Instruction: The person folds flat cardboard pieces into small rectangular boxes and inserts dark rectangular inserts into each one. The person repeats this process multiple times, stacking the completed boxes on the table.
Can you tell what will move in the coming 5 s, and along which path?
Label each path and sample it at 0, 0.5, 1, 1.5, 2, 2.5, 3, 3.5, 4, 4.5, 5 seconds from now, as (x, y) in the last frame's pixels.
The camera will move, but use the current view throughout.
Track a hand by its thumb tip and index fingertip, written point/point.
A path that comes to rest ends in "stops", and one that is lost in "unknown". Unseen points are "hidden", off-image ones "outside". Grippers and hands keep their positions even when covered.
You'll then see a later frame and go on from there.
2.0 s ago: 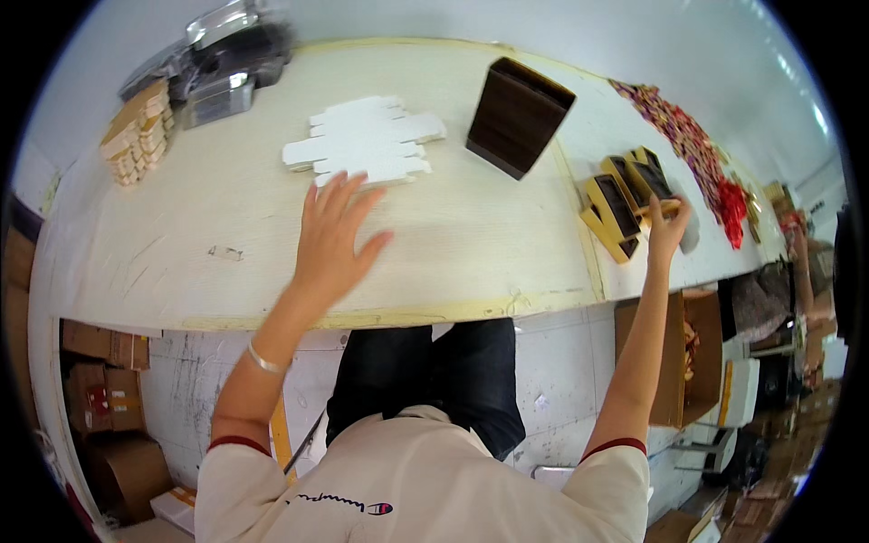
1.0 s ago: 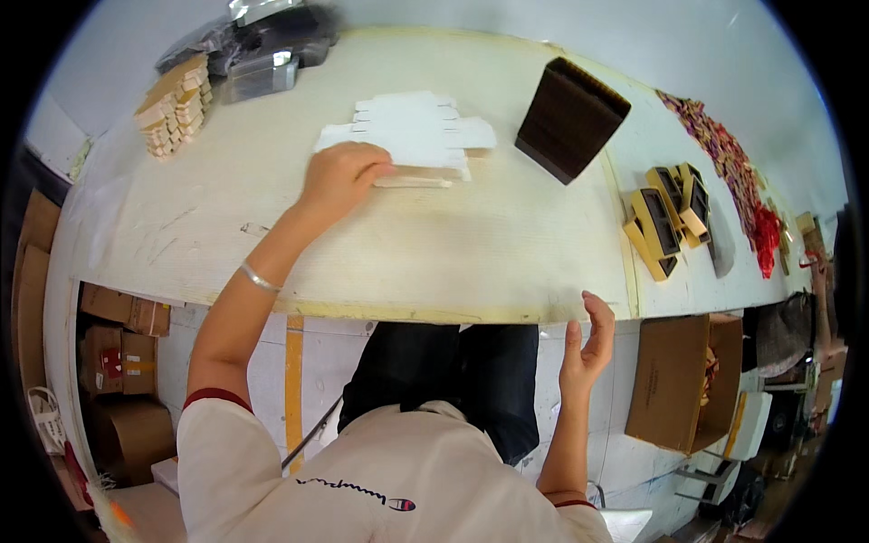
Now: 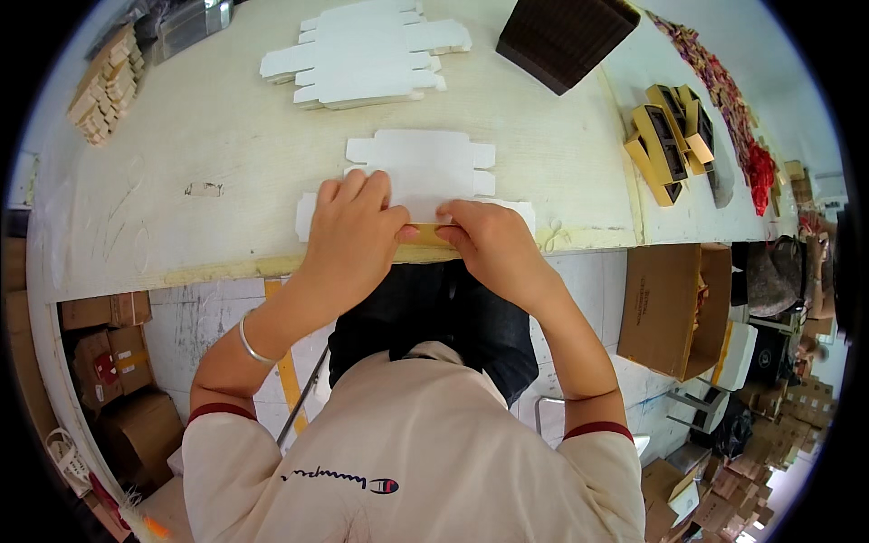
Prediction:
white and gold cardboard box: (418, 190) (398, 242) (409, 225) (407, 221) (429, 193) (435, 207) (437, 195) (439, 181) (440, 172) (444, 171) (440, 200)
left hand: (407, 223)/(403, 205) (366, 203)/(384, 176) (392, 199)/(398, 204) (394, 250)/(388, 228) (432, 240)/(415, 217) (388, 287)/(408, 241) (429, 248)/(415, 240) (434, 244)/(424, 211) (428, 226)/(420, 199) (417, 233)/(421, 223) (381, 241)/(380, 228)
right hand: (446, 231)/(441, 213) (469, 283)/(452, 252) (434, 266)/(421, 239) (425, 252)/(426, 239) (438, 257)/(428, 225) (441, 269)/(453, 250) (454, 270)/(447, 233) (443, 240)/(447, 227) (446, 244)/(443, 216) (436, 245)/(436, 225) (496, 203)/(492, 186)

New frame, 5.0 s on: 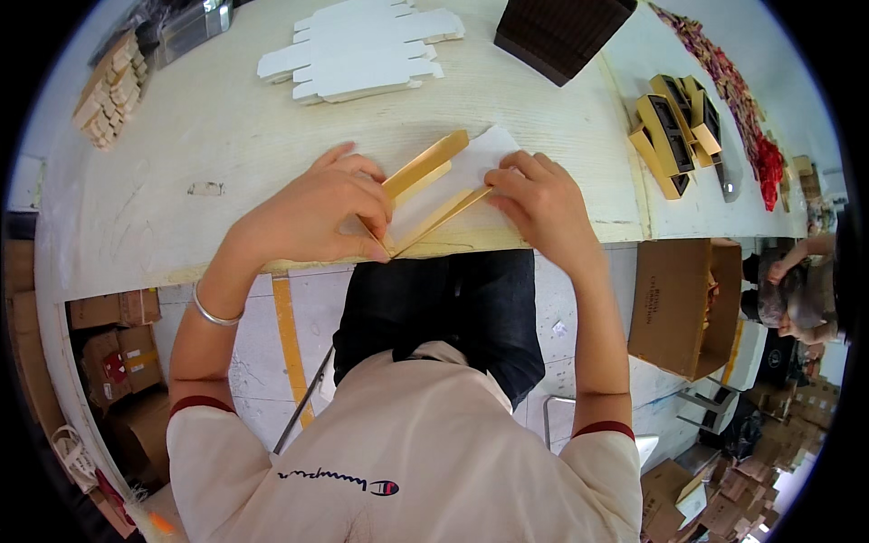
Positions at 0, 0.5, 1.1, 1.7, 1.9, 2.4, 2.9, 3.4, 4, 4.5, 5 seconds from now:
white and gold cardboard box: (434, 194) (420, 210) (407, 200) (407, 196) (408, 189) (411, 189) (436, 211) (445, 196) (446, 188) (425, 197) (441, 211)
dark plastic insert: hidden hidden hidden hidden hidden hidden hidden hidden outside (488, 203) (452, 189)
left hand: (378, 237)/(378, 223) (387, 270)/(398, 244) (423, 266)/(422, 236) (421, 265)/(416, 238) (423, 250)/(414, 211) (421, 254)/(409, 244) (431, 271)/(407, 249) (422, 248)/(419, 219) (413, 227)/(404, 152) (408, 232)/(416, 154) (428, 241)/(445, 160)
right hand: (495, 197)/(491, 179) (477, 239)/(447, 213) (446, 253)/(442, 244) (439, 267)/(434, 252) (429, 241)/(434, 206) (440, 258)/(431, 238) (469, 178)/(445, 154) (487, 185)/(455, 138) (620, 6)/(636, 4) (533, 162)/(521, 187) (497, 239)/(482, 208)

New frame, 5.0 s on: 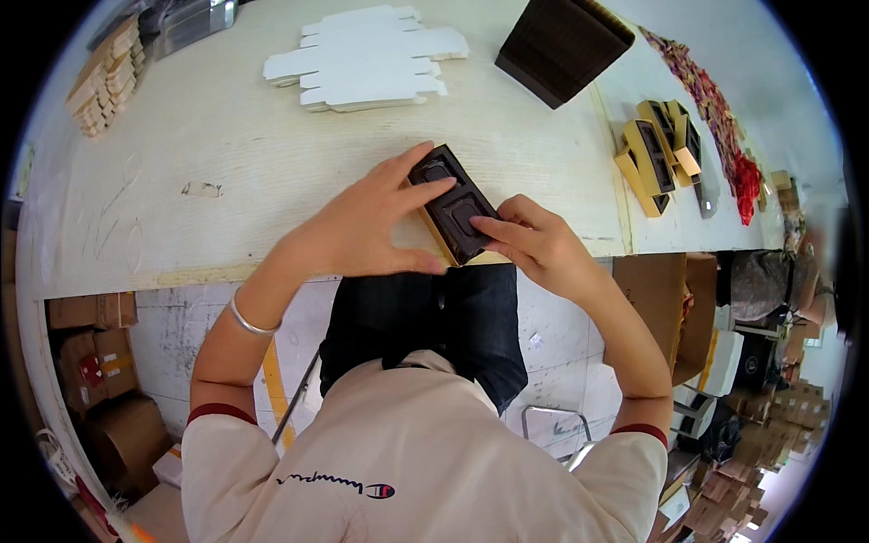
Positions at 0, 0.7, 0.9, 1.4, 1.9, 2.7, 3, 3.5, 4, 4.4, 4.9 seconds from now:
white and gold cardboard box: (443, 224) (419, 219) (407, 226) (682, 146) (684, 111) stops
dark plastic insert: (455, 204) (431, 205) (419, 214) (694, 149) (693, 134) (690, 110) stops
white and gold cardboard box: (365, 57) (365, 57) (365, 57) (365, 57) (365, 50) (409, 199) (410, 210) (419, 228) (427, 227) (432, 212) (431, 227)
left hand: (425, 253)/(445, 175) (415, 247)/(427, 182) (407, 237)/(431, 171) (371, 123)/(368, 69) (356, 85)/(344, 92) (422, 255)/(417, 230) (405, 282)/(401, 268) (401, 252)/(387, 234) (400, 197)/(426, 175) (424, 197)/(418, 193) (411, 276)/(411, 242)
right hand: (491, 252)/(479, 222) (434, 271)/(457, 216) (429, 266)/(439, 222) (687, 190)/(702, 169) (638, 173)/(653, 144) (460, 259)/(451, 238) (448, 274)/(445, 254) (403, 306)/(396, 266) (477, 298)/(464, 267) (437, 223)/(454, 201) (428, 271)/(430, 254)

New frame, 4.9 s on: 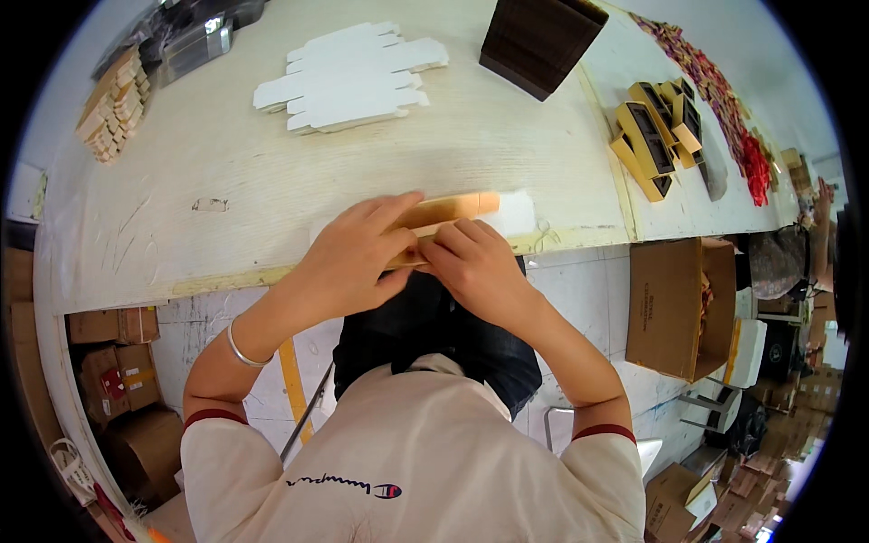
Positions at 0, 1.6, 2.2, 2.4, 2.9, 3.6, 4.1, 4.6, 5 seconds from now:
white and gold cardboard box: (426, 228) (439, 232) (431, 221) (430, 217) (428, 211) (430, 198) (441, 208) (424, 226) (420, 219)
left hand: (409, 276)/(407, 243) (412, 286)/(413, 259) (427, 288)/(422, 260) (438, 280)/(430, 253) (434, 281)/(422, 260) (430, 264)/(420, 251) (425, 247)/(416, 237) (380, 249)/(400, 227) (408, 280)/(403, 258)
right hand: (426, 271)/(426, 254) (457, 294)/(455, 266) (451, 274)/(450, 259) (442, 268)/(443, 253) (461, 294)/(441, 267) (441, 266)/(439, 248) (428, 271)/(425, 253) (464, 254)/(448, 228) (449, 266)/(449, 251)

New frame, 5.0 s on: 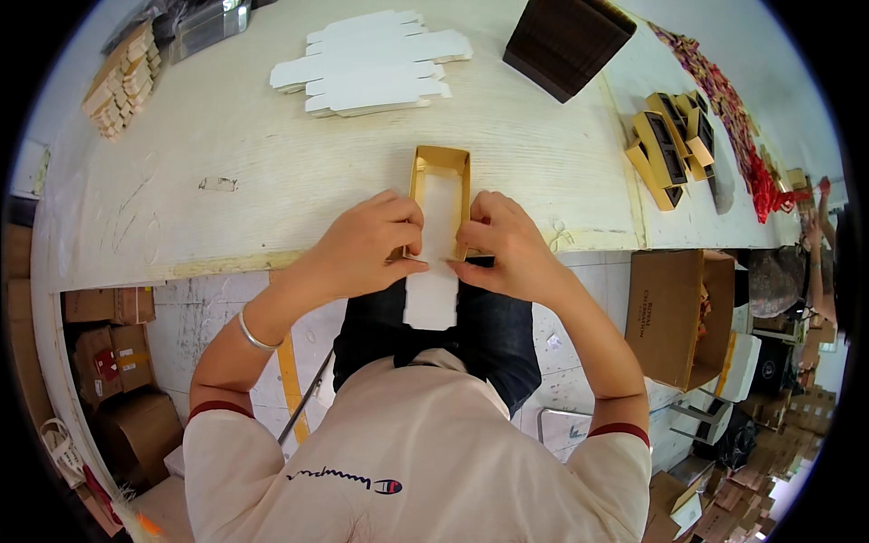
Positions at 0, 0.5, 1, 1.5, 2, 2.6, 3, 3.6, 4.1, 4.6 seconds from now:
white and gold cardboard box: (437, 210) (430, 188) (431, 184) (438, 178) (435, 190) (439, 196) (435, 193) (441, 173) (430, 192) (444, 214)
dark plastic insert: hidden hidden hidden hidden hidden hidden hidden outside (497, 220) (451, 195)
left hand: (420, 272)/(417, 249) (438, 243)/(434, 236) (428, 232)/(436, 197) (434, 229)/(431, 223) (414, 247)/(395, 227) (417, 240)/(416, 213) (417, 241)/(424, 179) (404, 228)/(397, 161) (401, 228)/(422, 153) (401, 226)/(429, 164)
right hand: (462, 260)/(464, 245) (477, 259)/(457, 227) (452, 232)/(447, 209) (456, 241)/(447, 225) (493, 186)/(498, 141) (474, 180)/(458, 153) (475, 185)/(458, 136) (603, 26)/(613, 32) (516, 172)/(516, 191) (493, 201)/(495, 153)

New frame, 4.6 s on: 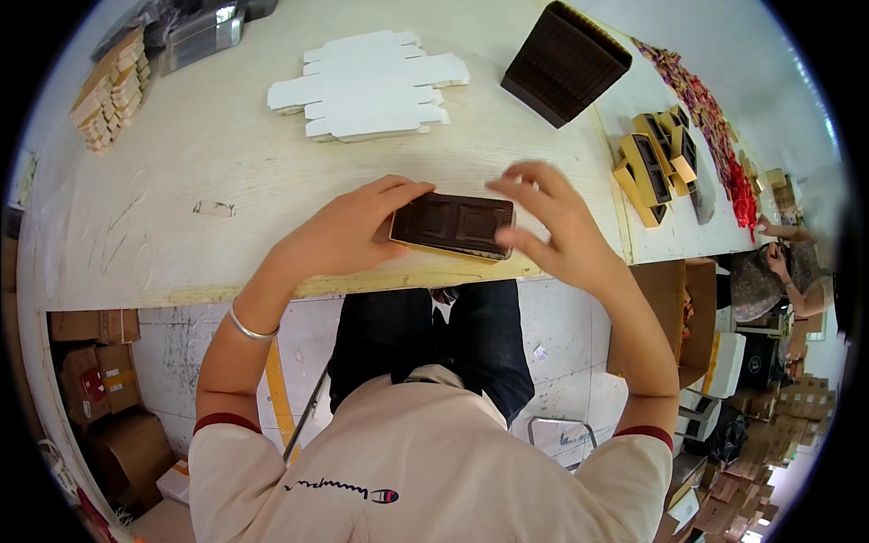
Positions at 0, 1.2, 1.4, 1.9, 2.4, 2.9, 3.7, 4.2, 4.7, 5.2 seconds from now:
white and gold cardboard box: (448, 242) (422, 243) (432, 248) (663, 112) stops
dark plastic insert: (454, 223) (426, 229) (434, 231) (668, 106) stops
white and gold cardboard box: (368, 84) (368, 84) (368, 84) (368, 84) (418, 170) (421, 217) (407, 267) (415, 253) (421, 246) (445, 235)
left hand: (404, 253)/(430, 191) (390, 257)/(421, 190) (396, 262)/(421, 198) (380, 132)/(377, 96) (424, 233)/(426, 226) (419, 298)/(416, 280) (378, 240)/(390, 212) (403, 224)/(408, 227) (409, 278)/(404, 258) (436, 281)/(435, 243)
right hand: (496, 230)/(499, 184) (436, 277)/(447, 221) (446, 279)/(450, 229) (702, 144)/(726, 125) (502, 252)/(502, 216) (457, 284)/(452, 260) (471, 316)/(464, 269) (444, 274)/(443, 257) (434, 266)/(437, 257) (452, 292)/(446, 257)

